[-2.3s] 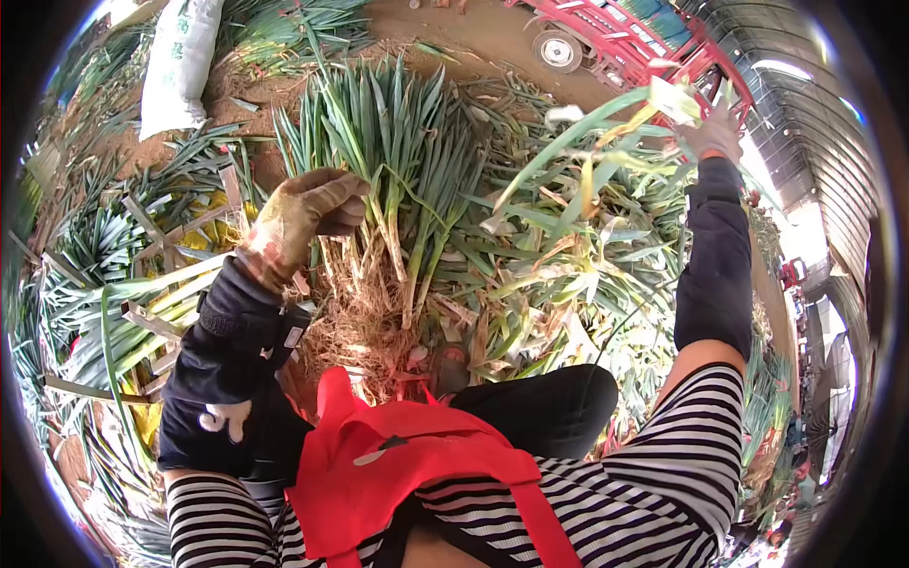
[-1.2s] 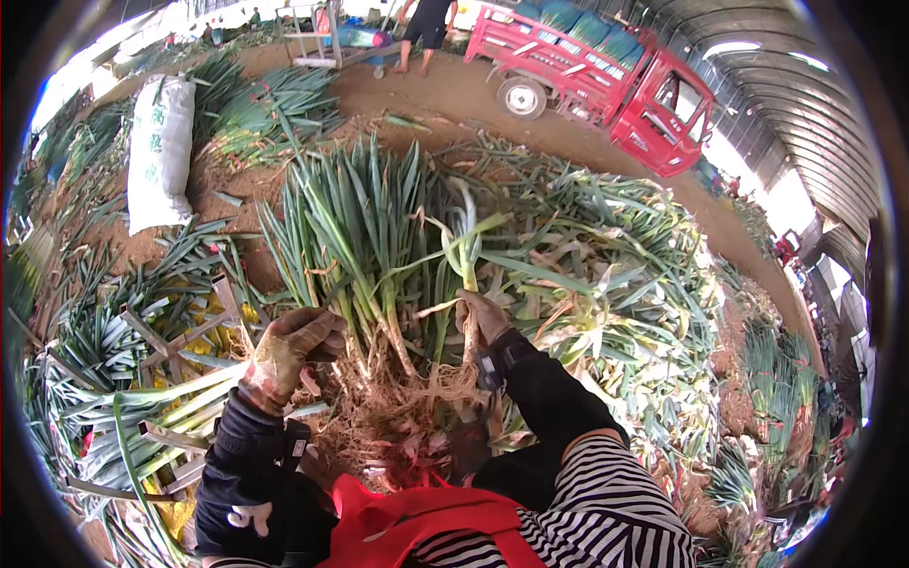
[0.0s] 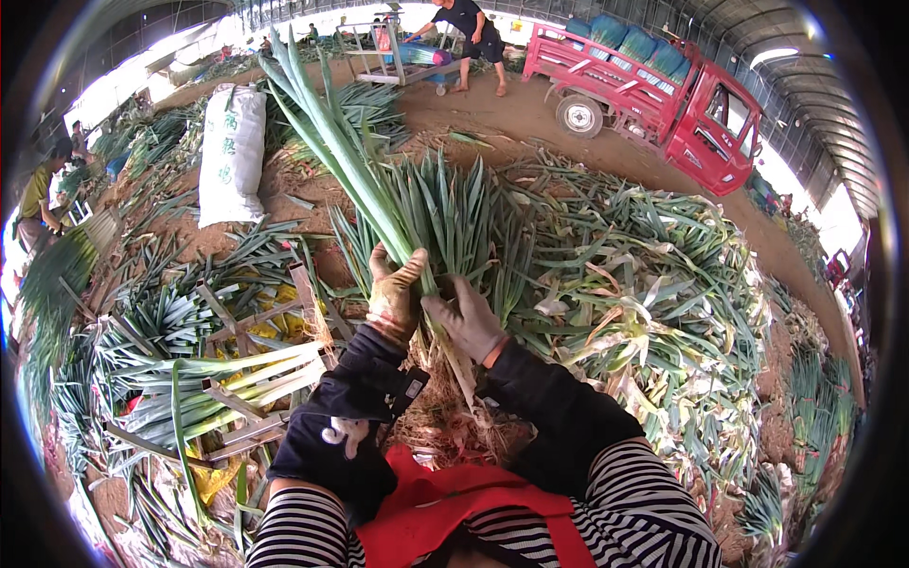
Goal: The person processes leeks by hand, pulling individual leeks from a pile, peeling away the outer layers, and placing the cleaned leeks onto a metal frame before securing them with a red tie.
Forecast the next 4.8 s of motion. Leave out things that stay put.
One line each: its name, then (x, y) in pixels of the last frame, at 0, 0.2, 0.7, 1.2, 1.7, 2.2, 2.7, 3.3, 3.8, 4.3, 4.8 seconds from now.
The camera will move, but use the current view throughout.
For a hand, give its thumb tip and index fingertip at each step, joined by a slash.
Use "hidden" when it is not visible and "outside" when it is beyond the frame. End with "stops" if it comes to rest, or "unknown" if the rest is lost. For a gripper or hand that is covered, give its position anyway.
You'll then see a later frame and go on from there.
thick leek with long green leaves: (391, 234) (394, 240) (381, 245) (341, 261) (302, 253) (361, 241) (357, 252) (295, 285) (264, 266) (299, 255) (293, 268)
short peeled leek leaf: hidden hidden (449, 258) (433, 244) hidden hidden hidden hidden hidden hidden hidden
long peeled leek leaf with sheath: hidden hidden hidden hidden hidden hidden (405, 182) (391, 389) hidden hidden hidden
left hand: (416, 252)/(397, 237) (427, 261)/(394, 246) (427, 260)/(381, 244) (335, 234)/(339, 234) (301, 248)/(312, 215) (342, 239)/(379, 230) (368, 248)/(388, 243) (270, 249)/(286, 255) (267, 244)/(269, 249) (317, 237)/(300, 237) (295, 240)/(304, 247)
right hand: (429, 299)/(444, 283) (438, 297)/(442, 289) (428, 312)/(435, 285) (477, 275)/(474, 288) (496, 273)/(506, 248) (423, 301)/(423, 294) (466, 271)/(453, 271) (435, 393)/(436, 394) (636, 253)/(660, 239) (487, 299)/(500, 270) (439, 308)/(462, 310)

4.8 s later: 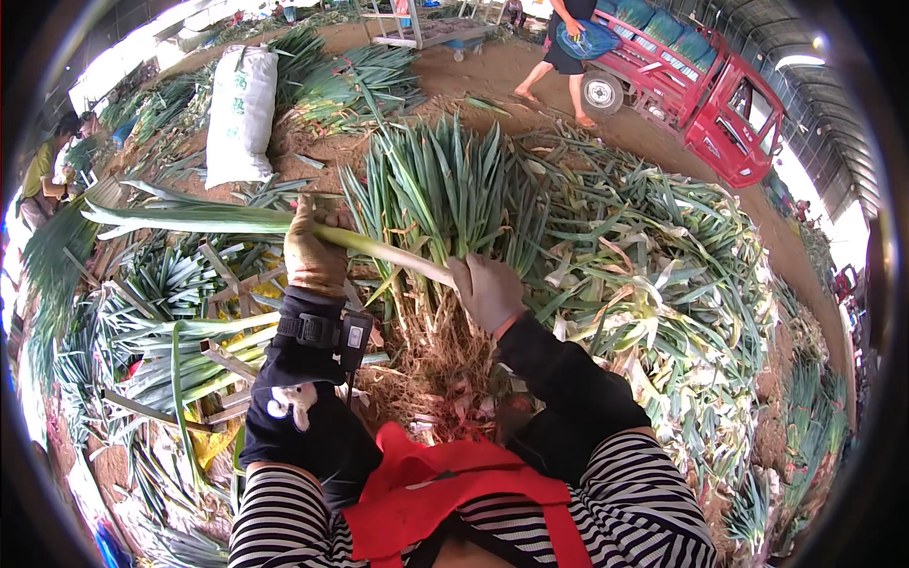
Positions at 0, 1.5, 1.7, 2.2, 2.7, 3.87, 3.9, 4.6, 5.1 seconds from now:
thick leek with long green leaves: (298, 226) (300, 223) (286, 235) (282, 215) (302, 217) (190, 289) (189, 295) (208, 311) (170, 278)
left hand: (301, 197)/(311, 204) (283, 191)/(298, 201) (270, 198)/(282, 213) (295, 191)/(268, 200) (323, 197)/(290, 204) (199, 278)/(209, 281) (192, 289)/(206, 294) (208, 284)/(213, 278) (217, 247)/(203, 252)
right hand: (450, 272)/(473, 276) (458, 288)/(462, 269) (465, 268)/(473, 265) (469, 257)/(481, 228) (436, 281)/(445, 271) (295, 263)/(300, 263) (284, 268)/(290, 270) (291, 242)/(300, 257) (262, 220)/(262, 233)

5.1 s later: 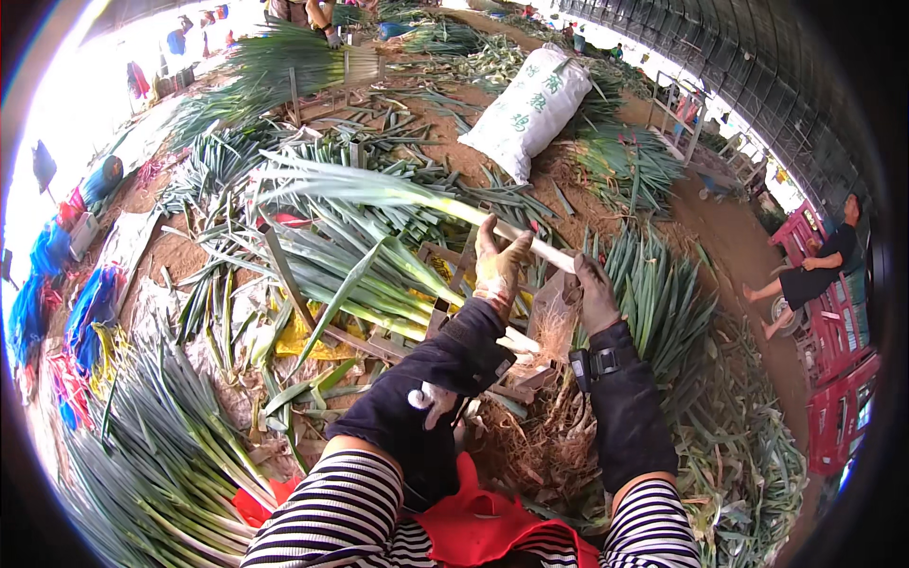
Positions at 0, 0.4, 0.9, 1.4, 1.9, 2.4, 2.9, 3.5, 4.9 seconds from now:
thick leek with long green leaves: (433, 203) (423, 240) (479, 284) stops
slender leek: hidden hidden hidden hidden hidden hidden (642, 425) (662, 423) (638, 335)
long narrow loose leek leaf: (341, 294) (341, 294) (373, 254) hidden hidden hidden hidden hidden hidden
left hand: (526, 236)/(493, 218) (473, 272)/(477, 260) (366, 294)/(353, 265) (331, 182)/(332, 167) (445, 312)/(474, 272) (464, 296)/(464, 291) (377, 225)/(386, 220) (665, 293)/(643, 320) (662, 303)/(656, 317)
right hand: (582, 255)/(564, 260) (540, 272)/(533, 275) (571, 327)/(579, 321) (576, 443)/(578, 445) (548, 457)/(547, 458) (541, 475)/(540, 479) (586, 452)/(582, 459) (617, 446)/(614, 453) (669, 405)/(655, 404)

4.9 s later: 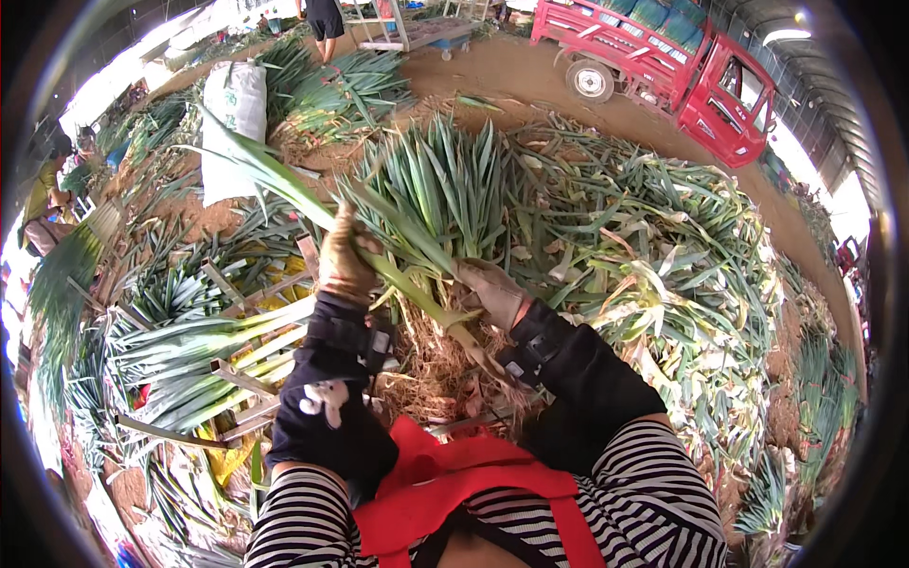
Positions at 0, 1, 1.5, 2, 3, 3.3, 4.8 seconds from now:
slender leek: (355, 244) (286, 267) (274, 248) (231, 269) (243, 548) (214, 534) hidden
leek with curved white stalk: (469, 259) (469, 259) (469, 259) (469, 259) (469, 259) (469, 259) (476, 194)
peeled outer leek leaves: (412, 239) (559, 311) hidden hidden hidden hidden hidden
left hand: (342, 204)/(356, 216) (245, 218)/(260, 232) (221, 232)/(250, 203) (260, 257)/(264, 250) (285, 535)/(286, 534) (255, 526)/(261, 532) (433, 205)/(441, 209)
right hand: (459, 263)/(450, 272) (631, 297)/(624, 293) (481, 332)/(470, 290) (423, 341)/(434, 326) (490, 370)/(497, 364) (493, 376)/(488, 377) (484, 338)/(469, 323)

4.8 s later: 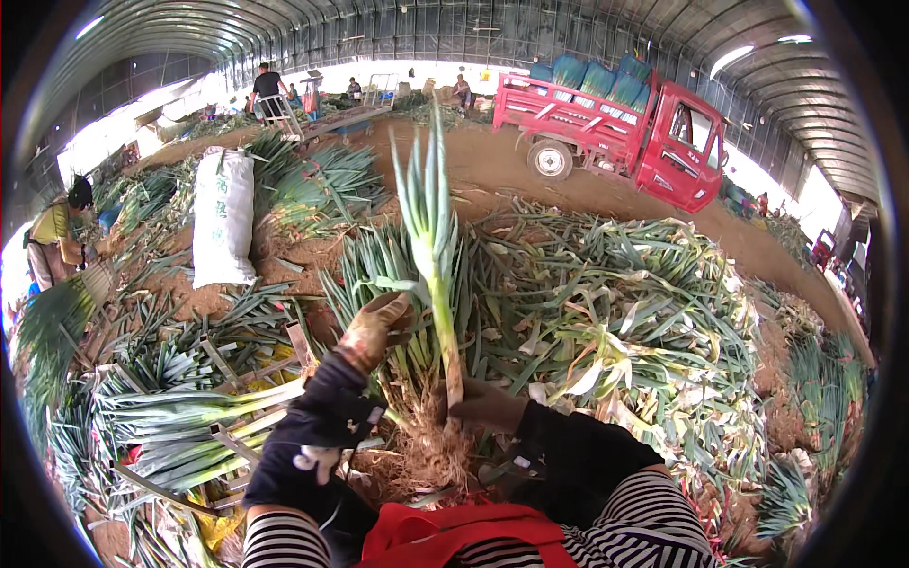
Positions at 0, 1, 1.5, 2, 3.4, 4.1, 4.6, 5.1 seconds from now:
leek with curved white stalk: (438, 284) (376, 324) (304, 321) (273, 323) (285, 317) (292, 318) (296, 316) (288, 323)
peeled outer leek leaves: hidden (450, 301) (406, 397) (623, 262) hidden hidden hidden hidden
left hand: (403, 295)/(410, 299) (383, 310)/(388, 324) (288, 282)/(298, 291) (240, 303)/(270, 277) (230, 313)/(277, 260) (233, 319)/(289, 278) (238, 312)/(287, 269) (219, 322)/(275, 266)
right hand: (454, 404)/(441, 393) (450, 331)/(431, 332) (453, 426)/(456, 416) (630, 295)/(644, 280) (418, 417)/(420, 399) (424, 393)/(423, 388) (417, 390)/(423, 389) (429, 388)/(426, 380)

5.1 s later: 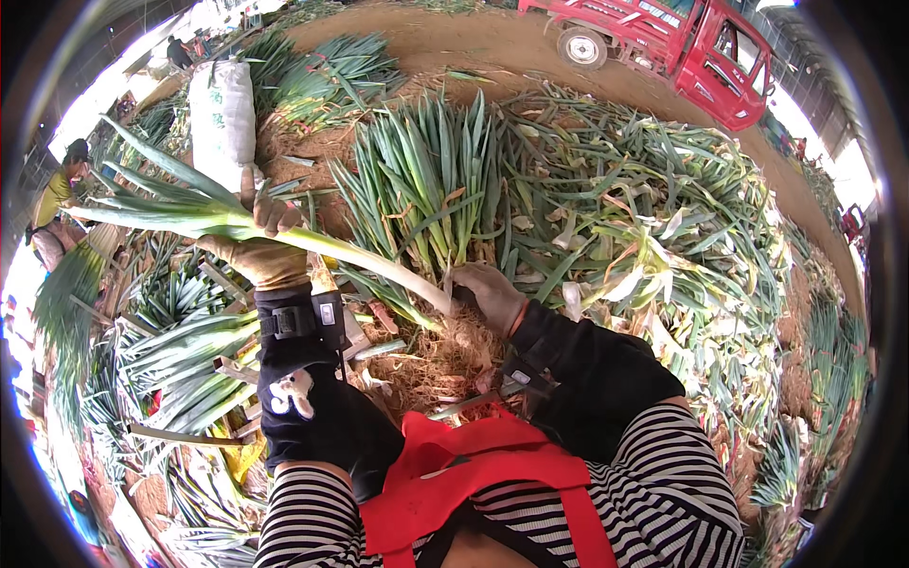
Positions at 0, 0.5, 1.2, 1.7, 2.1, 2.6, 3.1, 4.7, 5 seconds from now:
leek with curved white stalk: (277, 231) (279, 238) (316, 230) (277, 234) (272, 244) (294, 245) (294, 250) (285, 237) (264, 247)
left hand: (193, 251)/(252, 168) (202, 247)/(263, 170) (237, 228)/(304, 171) (198, 247)/(252, 183) (215, 259)/(256, 197) (229, 242)/(257, 214) (234, 247)/(281, 215) (207, 234)/(265, 169) (188, 252)/(234, 185)
right hand: (451, 292)/(447, 283) (454, 265)/(458, 253) (456, 253)/(449, 253) (487, 253)/(459, 257) (453, 292)/(439, 333) (453, 286)/(440, 277) (460, 304)/(488, 302) (450, 281)/(444, 267) (474, 265)/(473, 253)

